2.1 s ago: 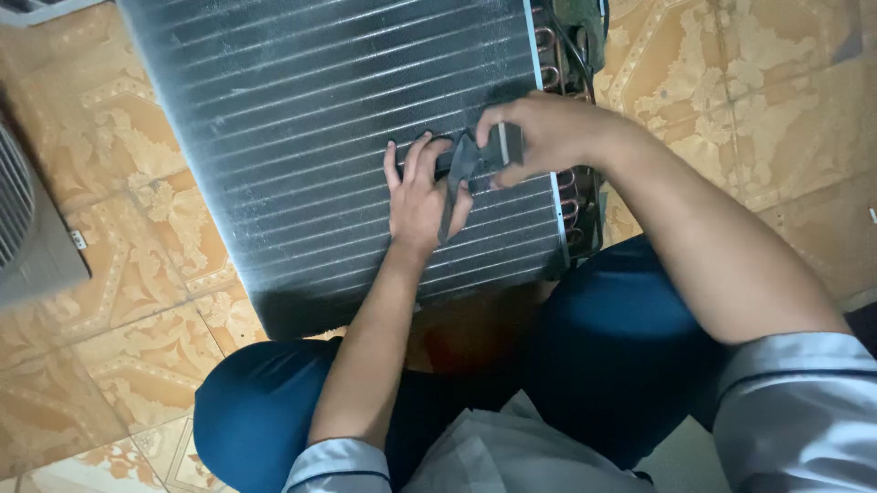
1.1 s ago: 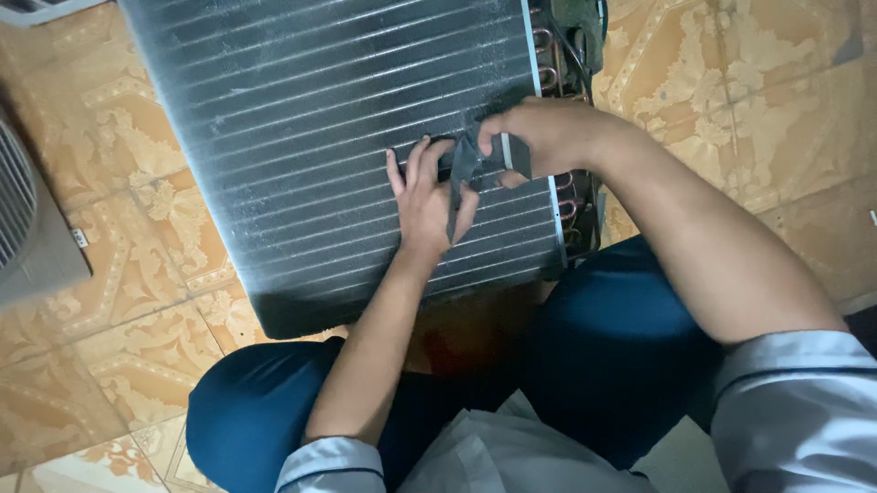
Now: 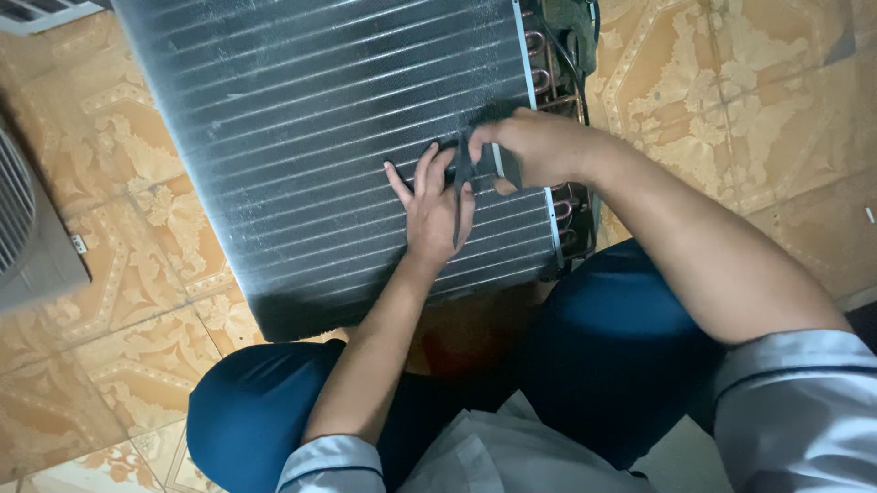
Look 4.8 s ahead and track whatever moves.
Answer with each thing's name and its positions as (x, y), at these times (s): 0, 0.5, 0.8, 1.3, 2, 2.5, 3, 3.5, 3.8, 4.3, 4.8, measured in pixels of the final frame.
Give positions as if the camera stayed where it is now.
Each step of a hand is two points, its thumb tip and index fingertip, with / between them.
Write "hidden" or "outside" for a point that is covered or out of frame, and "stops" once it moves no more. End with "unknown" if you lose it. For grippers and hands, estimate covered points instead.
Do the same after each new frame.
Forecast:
gray metal blade with light stripe: (497, 162) (497, 158) (498, 152) (499, 151) (498, 153) (497, 153) (495, 158) (501, 143) stops
right hand: (500, 187)/(482, 161) (502, 183)/(486, 159) (504, 180)/(486, 157) (501, 178)/(492, 155) (499, 179)/(486, 154) (502, 180)/(490, 154) (495, 183)/(479, 158) (508, 172)/(488, 141) (505, 169)/(486, 135) stops

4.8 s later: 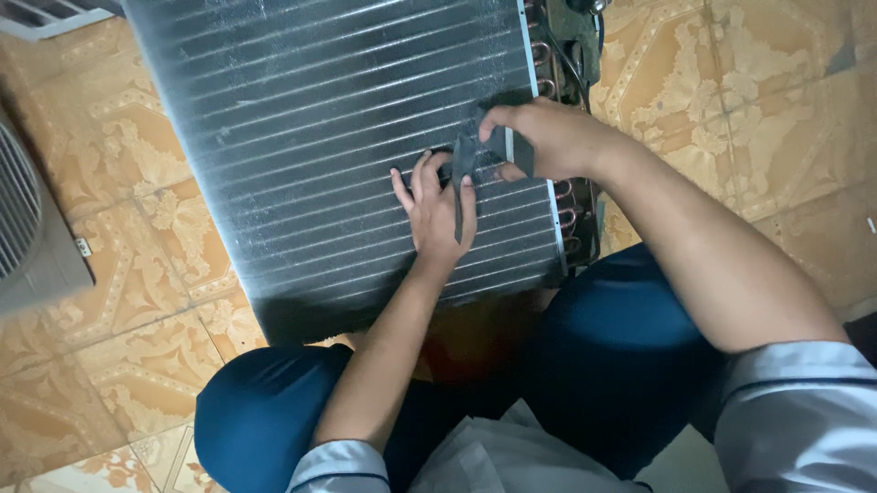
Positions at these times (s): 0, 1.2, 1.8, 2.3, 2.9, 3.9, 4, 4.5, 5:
gray metal blade: (458, 183) (455, 178) (457, 179) (456, 179) (451, 180) (437, 177) (433, 176) (450, 193) (451, 189)
gray metal blade with light stripe: (506, 144) (505, 141) (508, 120) (506, 122) (508, 115) (512, 122) (513, 124) (511, 144) (506, 150)
left hand: (466, 179)/(463, 192) (462, 173)/(463, 187) (464, 178)/(462, 177) (464, 175)/(460, 173) (456, 175)/(462, 178) (446, 172)/(464, 194) (439, 169)/(461, 192) (460, 184)/(450, 157) (462, 185)/(457, 166)
right hand: (512, 171)/(493, 139) (514, 172)/(489, 136) (500, 155)/(482, 109) (501, 155)/(479, 109) (515, 138)/(480, 105) (506, 128)/(486, 121) (511, 130)/(490, 123) (502, 163)/(494, 146) (510, 184)/(498, 148)

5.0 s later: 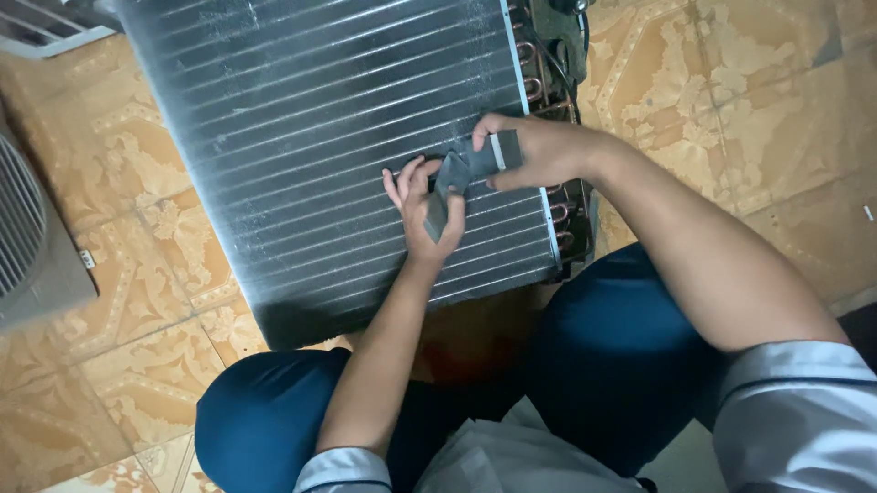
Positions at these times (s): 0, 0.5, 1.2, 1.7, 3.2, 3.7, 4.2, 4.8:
left hand: (453, 189)/(447, 171) (455, 190)/(453, 198) (457, 192)/(455, 196) (456, 191)/(456, 196) stops

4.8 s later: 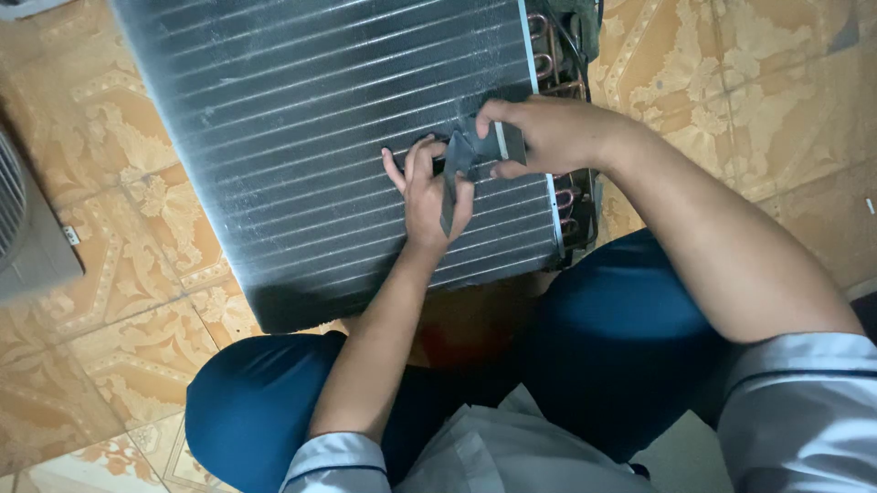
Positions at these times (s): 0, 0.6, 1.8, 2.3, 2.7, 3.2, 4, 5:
left hand: (459, 171)/(463, 186) (462, 173)/(462, 182) (458, 170)/(462, 184) (458, 170)/(461, 182) (460, 171)/(459, 183) (460, 171)/(460, 182) (461, 172)/(459, 189) (457, 172)/(455, 163)

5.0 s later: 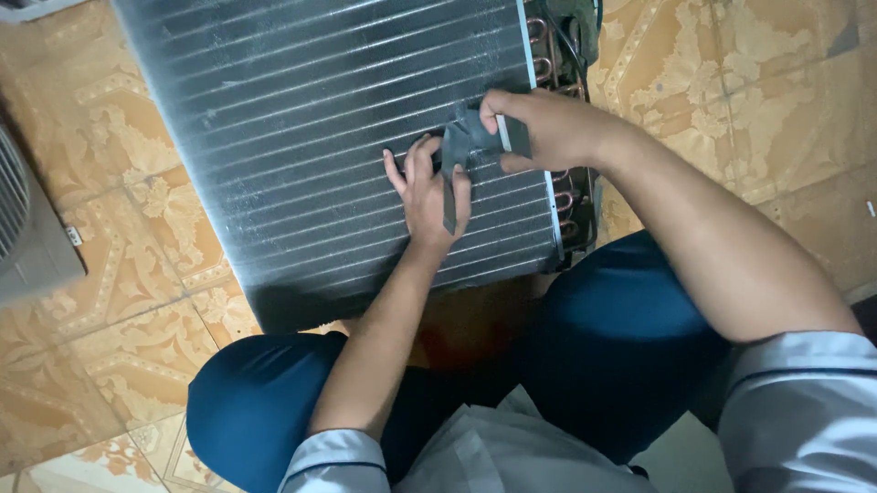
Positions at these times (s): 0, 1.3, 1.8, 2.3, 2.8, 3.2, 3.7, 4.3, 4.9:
gray metal blade with light stripe: (502, 134) (507, 132) (505, 135) (503, 138) (503, 140) (501, 145) (503, 147) (501, 151) (499, 153)
left hand: (458, 172)/(456, 163) (462, 173)/(466, 177) (461, 175)/(464, 178) (461, 175)/(464, 180) (463, 175)/(465, 182) stops
right hand: (515, 169)/(498, 131) (515, 165)/(504, 127) (518, 171)/(505, 134) (516, 172)/(501, 135) (515, 174)/(501, 137) (514, 178)/(506, 146) (514, 176)/(507, 147) (512, 184)/(505, 153) (505, 187)/(504, 152)

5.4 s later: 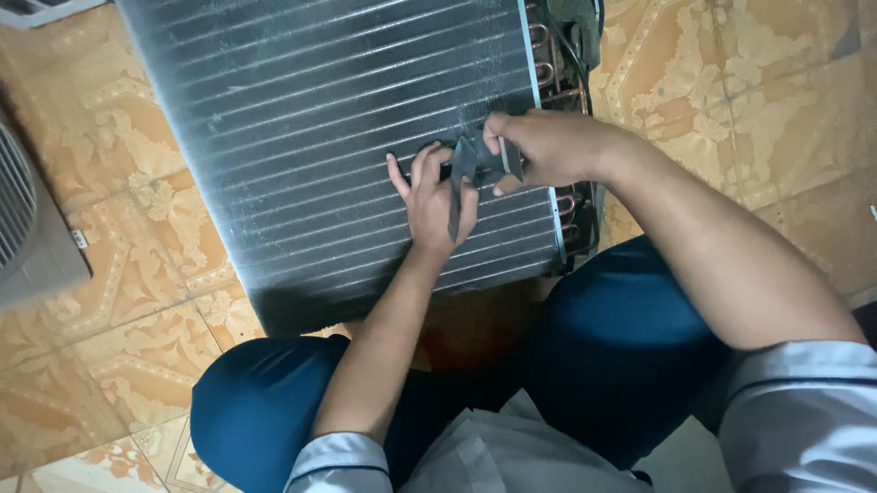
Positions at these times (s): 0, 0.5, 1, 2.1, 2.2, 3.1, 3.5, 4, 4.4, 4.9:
gray metal blade with light stripe: (502, 156) (504, 144) (505, 140) (503, 134) (502, 134) (511, 134) (509, 140) (510, 138) (507, 137) (516, 116)
left hand: (466, 176)/(465, 189) (461, 174)/(459, 186) (462, 171)/(458, 179) (462, 167)/(458, 167) (464, 165)/(457, 166) (469, 171)/(463, 175) (467, 173)/(462, 178) (465, 169)/(458, 184) (476, 172)/(463, 178) (471, 172)/(463, 161)
right hand: (506, 195)/(506, 156) (508, 181)/(510, 139) (507, 175)/(508, 141) (497, 172)/(500, 129) (496, 171)/(501, 129) (521, 167)/(511, 131) (519, 174)/(509, 137) (521, 171)/(512, 137) (512, 173)/(509, 137) (521, 153)/(511, 108)

